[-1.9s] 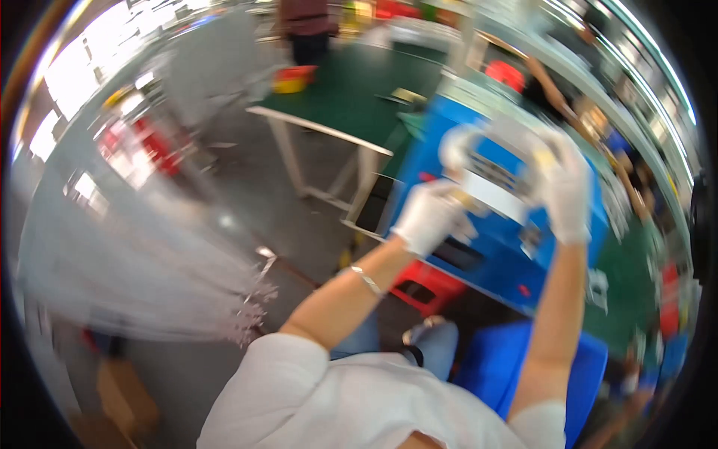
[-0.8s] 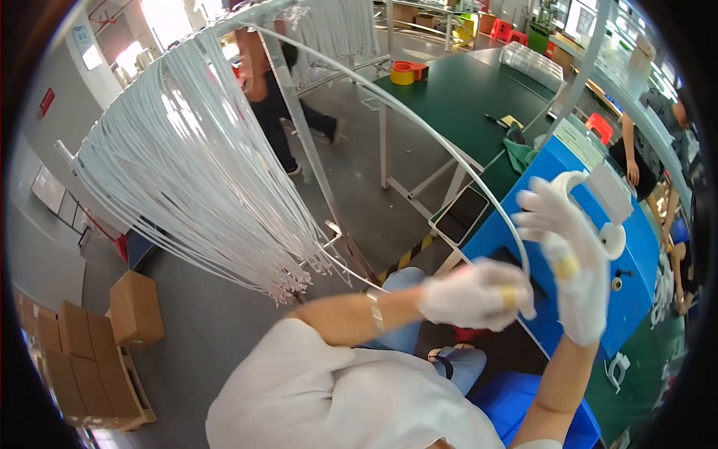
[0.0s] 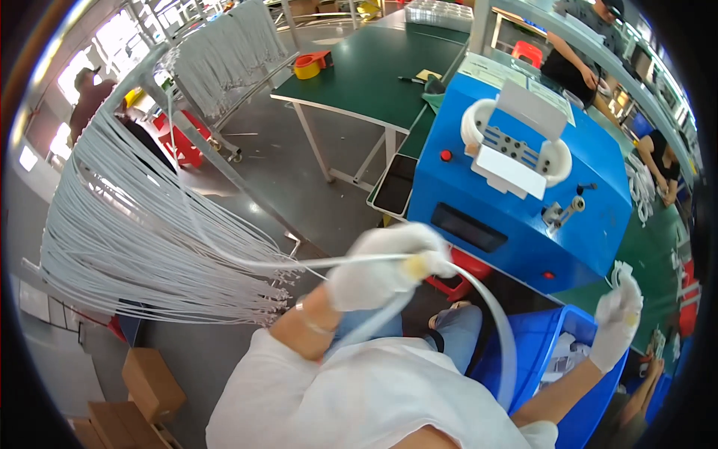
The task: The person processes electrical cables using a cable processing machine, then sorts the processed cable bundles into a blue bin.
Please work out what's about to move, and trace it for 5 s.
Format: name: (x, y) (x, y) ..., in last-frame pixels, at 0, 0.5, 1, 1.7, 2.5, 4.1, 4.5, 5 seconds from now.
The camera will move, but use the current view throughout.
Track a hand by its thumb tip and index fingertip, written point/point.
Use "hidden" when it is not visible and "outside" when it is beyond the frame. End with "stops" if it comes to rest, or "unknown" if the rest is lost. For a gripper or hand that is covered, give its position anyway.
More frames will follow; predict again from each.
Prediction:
white cable: (449, 267) (478, 257) (573, 342) (446, 316) (471, 334) (559, 189) (500, 194) (533, 173)
left hand: (411, 253)/(412, 251) (354, 210)/(363, 229) (589, 244)/(586, 264) (449, 122)/(447, 126) (412, 159)/(405, 137) (423, 324)/(429, 319) (481, 309)/(499, 296) (417, 81)/(454, 68)
right hand: (637, 295)/(624, 265) (568, 301)/(559, 304) (593, 300)/(580, 295) (609, 278)/(602, 287) (632, 214)/(630, 221) (598, 243)/(586, 264) (591, 226)/(583, 234) (613, 195)/(609, 189)

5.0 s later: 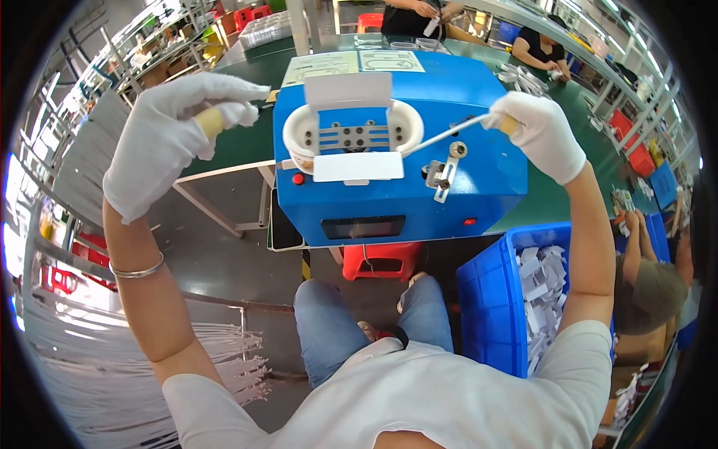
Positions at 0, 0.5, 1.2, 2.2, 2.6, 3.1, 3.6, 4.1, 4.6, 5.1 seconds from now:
white cable: (406, 144) (417, 145) (349, 132) (429, 72) (407, 100) (362, 133) (349, 133) stops
left hand: (229, 131)/(259, 96) (289, 242)/(298, 227) (335, 161)/(294, 114) (250, 186)/(237, 158) (210, 158)/(209, 138) (348, 66)/(381, 60) (285, 103)/(295, 93) (312, 105)/(314, 95) (330, 103)/(331, 87) (332, 109)/(335, 87)
right hand: (505, 119)/(497, 116) (519, 184)/(515, 187) (520, 198)/(520, 203) (519, 83)/(519, 85) (467, 48)/(467, 46) (386, 37)/(379, 33) (390, 85)/(380, 73) (390, 113)/(383, 97) (368, 66)/(361, 77) (367, 94)/(362, 84)

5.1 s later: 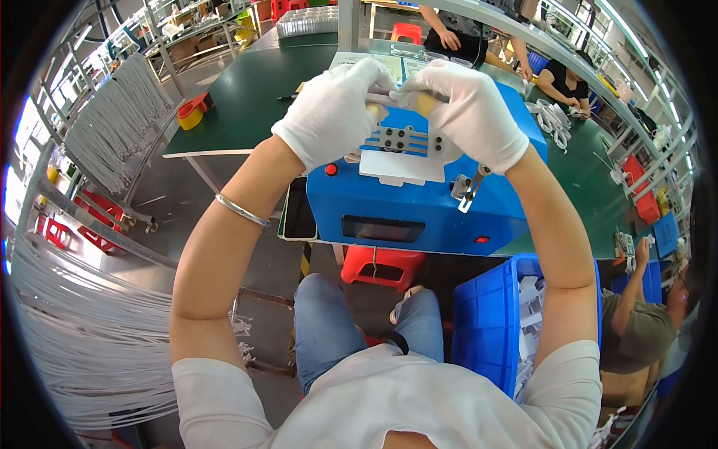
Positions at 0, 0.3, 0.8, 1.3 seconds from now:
left hand: (376, 108)/(383, 88) (378, 108)/(381, 91) (377, 105)/(375, 92) (334, 133)/(331, 107)
right hand: (414, 99)/(410, 90) (416, 100)/(402, 89) (395, 99)/(407, 102) (413, 120)/(406, 105)

